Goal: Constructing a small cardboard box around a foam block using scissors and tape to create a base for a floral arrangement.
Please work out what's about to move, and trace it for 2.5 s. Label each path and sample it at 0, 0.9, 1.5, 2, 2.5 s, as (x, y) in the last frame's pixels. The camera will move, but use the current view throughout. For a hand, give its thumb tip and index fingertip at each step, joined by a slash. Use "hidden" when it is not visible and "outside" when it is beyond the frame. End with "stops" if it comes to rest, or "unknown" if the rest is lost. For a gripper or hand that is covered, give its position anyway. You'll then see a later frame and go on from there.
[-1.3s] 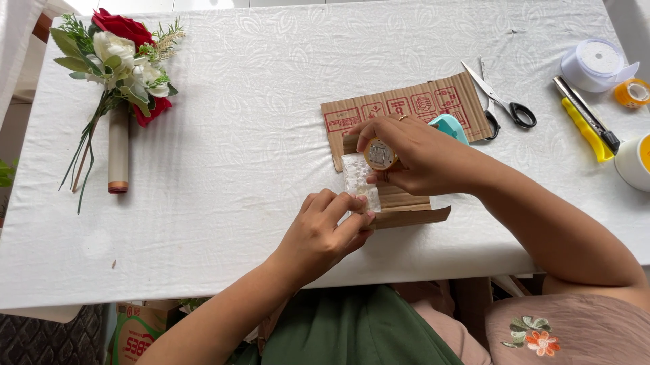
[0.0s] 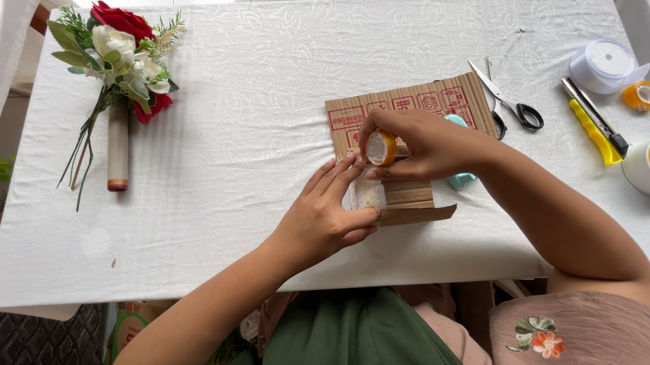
small orange tape roll: (381, 148) (365, 113) (367, 123) stops
right hand: (368, 182)/(364, 145) (366, 149)/(354, 124) (360, 152)/(354, 137) (369, 140)/(362, 143) (359, 151)/(353, 149)

